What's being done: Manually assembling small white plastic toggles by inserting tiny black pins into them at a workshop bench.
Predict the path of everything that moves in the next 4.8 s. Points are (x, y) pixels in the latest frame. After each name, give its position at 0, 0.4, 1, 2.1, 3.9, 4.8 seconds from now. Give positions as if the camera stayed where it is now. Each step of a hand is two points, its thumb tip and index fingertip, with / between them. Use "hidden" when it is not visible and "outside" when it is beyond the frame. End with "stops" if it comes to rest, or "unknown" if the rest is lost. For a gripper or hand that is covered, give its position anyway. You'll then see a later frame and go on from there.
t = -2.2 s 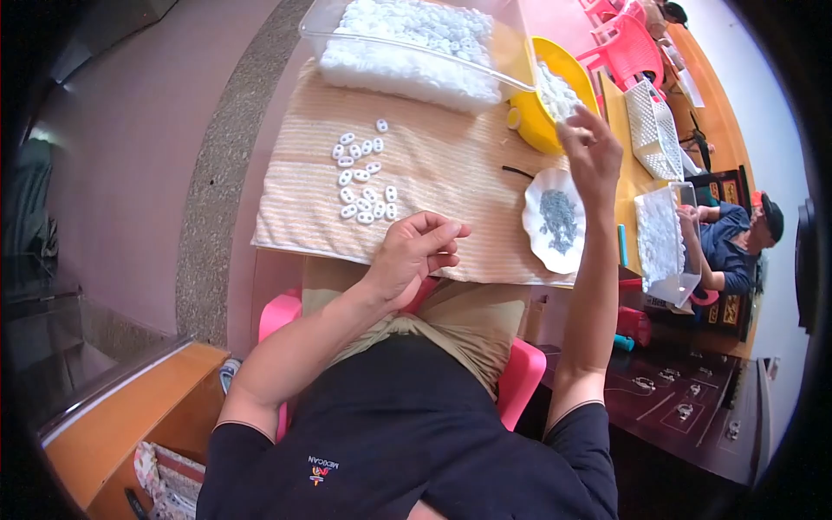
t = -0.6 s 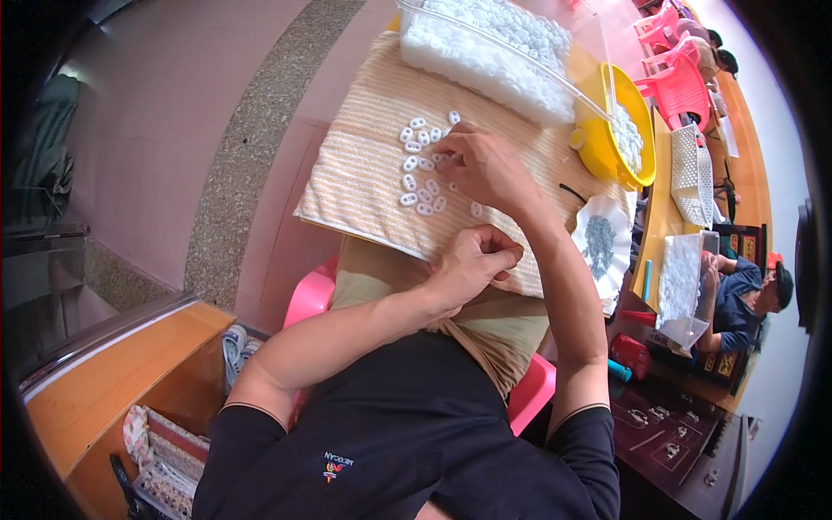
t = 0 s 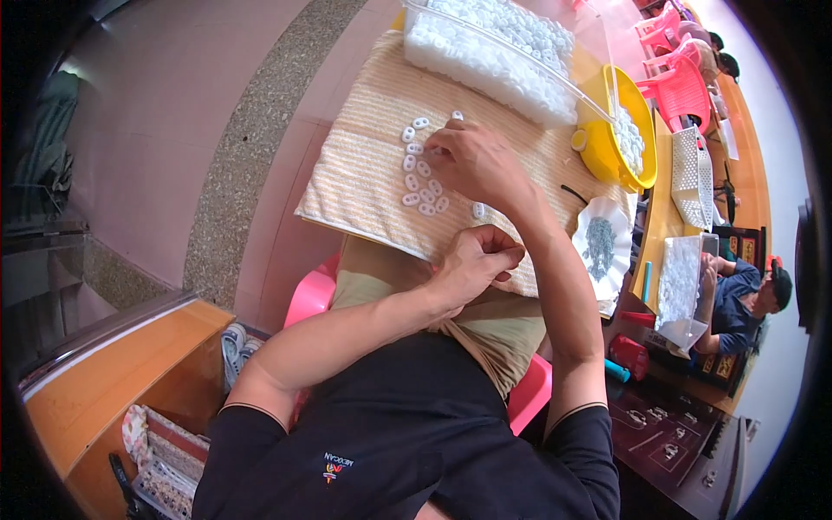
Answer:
white two-hole toggle shell: (430, 152) (477, 135) hidden hidden hidden hidden
handful of white plastic toggles: hidden hidden hidden (497, 62) (563, 42) (483, 120)
left hand: (520, 253)/(518, 252) (521, 251)/(518, 251) (505, 225)/(500, 219) (502, 216)/(498, 217) (462, 25)/(504, 23) (439, 94)/(460, 96)
right hand: (440, 158)/(435, 149) (486, 138)/(485, 129) (534, 71)/(528, 64) (489, 69)/(476, 55) (507, 22)/(504, 18) (461, 114)/(462, 100)

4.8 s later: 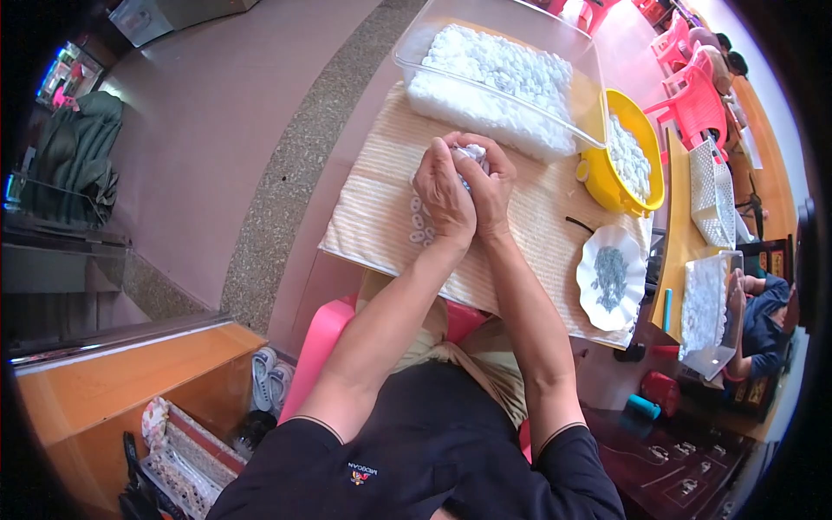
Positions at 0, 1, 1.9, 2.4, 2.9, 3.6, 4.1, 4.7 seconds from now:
handful of white plastic toggles: (469, 161) (460, 186) (451, 193) stops
handful of white plastic toggles: hidden hidden hidden (488, 105) (511, 79) (497, 113) (481, 165) (486, 182)
left hand: (435, 140)/(459, 140) (432, 142)/(449, 143) (417, 142)/(438, 144) (406, 139)/(430, 140) (416, 141)/(443, 145) (442, 97)/(480, 90) (458, 147)/(474, 138) (469, 141)/(477, 138)
right hand: (459, 156)/(459, 143) (466, 158)/(462, 157) (492, 93)/(488, 71) (477, 110)/(469, 108) (480, 69)/(485, 79) (489, 85)/(477, 94) (479, 137)/(474, 136) (484, 147)/(475, 147)

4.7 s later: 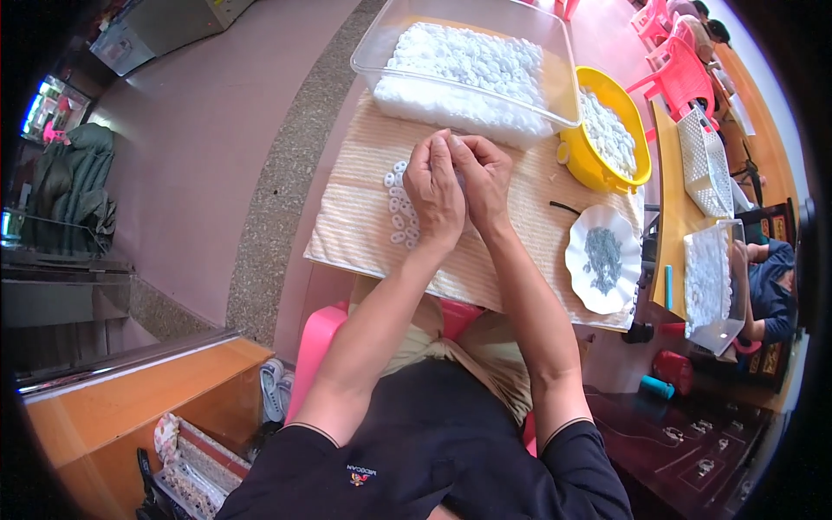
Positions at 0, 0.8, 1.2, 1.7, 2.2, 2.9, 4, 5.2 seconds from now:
handful of white plastic toggles: (418, 191) (418, 191) (418, 191) (424, 193) (426, 189) (439, 179) (459, 218) (464, 190)
handful of white plastic toggles: (459, 175) (435, 181) (435, 181) (432, 174) (431, 171) (442, 166) (460, 207) (466, 177)
left hand: (437, 136)/(447, 133) (390, 154)/(392, 152) (396, 157)/(398, 155) (355, 153)/(375, 152) (348, 154)/(365, 150) (347, 154)/(365, 150) (354, 150)/(372, 151) (369, 150)/(376, 151)
right hand: (454, 140)/(446, 142) (491, 162)/(491, 157) (486, 159)/(479, 153) (399, 231)/(397, 205) (422, 229)/(414, 213) (411, 209)/(404, 193) (437, 189)/(432, 174) (425, 236)/(429, 218)

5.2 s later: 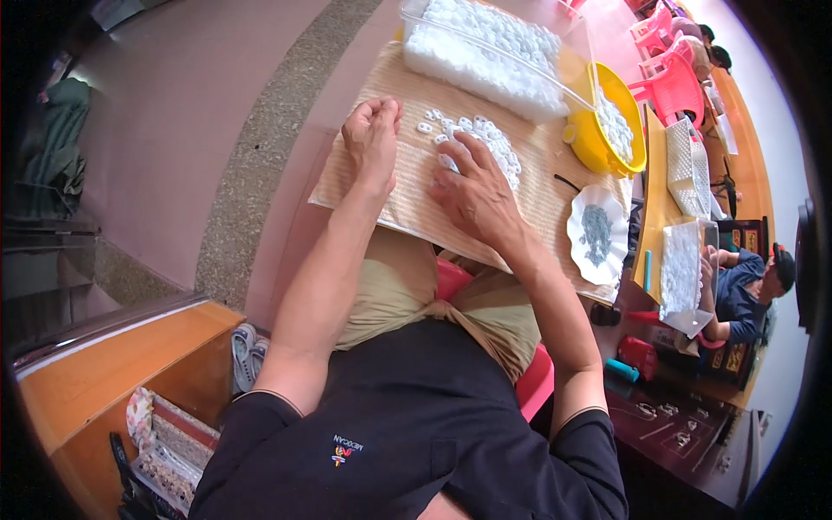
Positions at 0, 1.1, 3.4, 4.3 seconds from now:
handful of white plastic toggles: (481, 140) (496, 150) stops
small white toggle insert: hidden (479, 161) (504, 197) (511, 203)
left hand: (391, 99)/(396, 102) (475, 153)/(479, 152) (498, 194)/(499, 190) (504, 203)/(506, 198)
right hand: (438, 191)/(443, 174) (478, 173)/(486, 161) (566, 265)/(578, 255) (571, 261)/(575, 257)

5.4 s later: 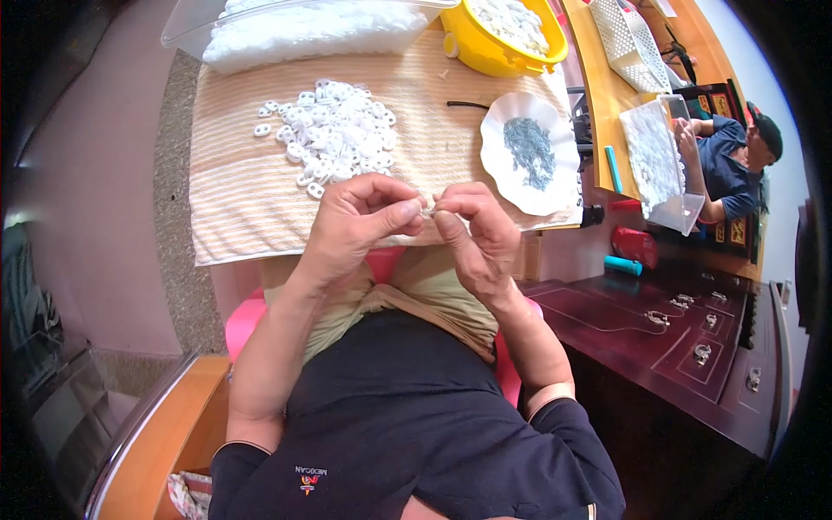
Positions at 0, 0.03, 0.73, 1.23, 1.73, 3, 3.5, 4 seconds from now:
small white toggle insert: (426, 204) (426, 204) (413, 200) (411, 199) (411, 201) (408, 196) (402, 190) hidden
tiny dark metal pin: (435, 208) (432, 208) (418, 204) (420, 198) (420, 201) (415, 197) (411, 191) hidden
left hand: (408, 202)/(412, 193) (409, 203)/(413, 195) (406, 207)/(409, 198) (405, 203)/(410, 192) (403, 203)/(410, 190) (401, 200)/(407, 188) (393, 193)/(401, 182) unknown
right hand: (445, 218)/(449, 209) (436, 218)/(441, 211) (421, 211)/(420, 203) (428, 199)/(423, 197) (424, 201)/(422, 200) (421, 200)/(416, 196) (431, 192)/(424, 183) (426, 155)/(421, 147)

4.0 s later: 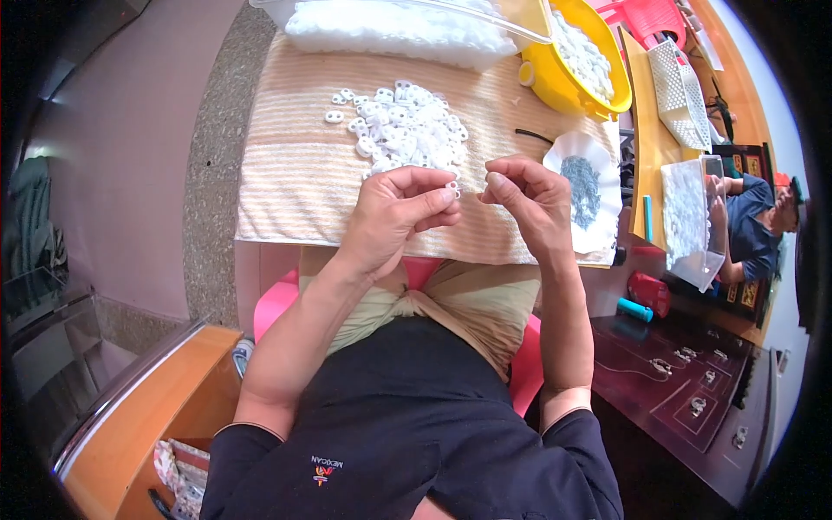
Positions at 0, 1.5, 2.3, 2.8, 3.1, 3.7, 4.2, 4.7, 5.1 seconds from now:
small white toggle insert: hidden hidden (429, 167) (438, 177) (444, 182) stops
white two-hole toggle shell: hidden (459, 158) (480, 166) (464, 180) (458, 183) (456, 183) (455, 182) (456, 185) (465, 183)
right hand: (494, 178)/(489, 169) (466, 158)/(468, 149) (482, 165)/(478, 154) (470, 189)/(467, 169) (464, 194)/(459, 173) (461, 196)/(456, 169) (459, 194)/(458, 171) (460, 199)/(456, 171) (466, 196)/(462, 168)

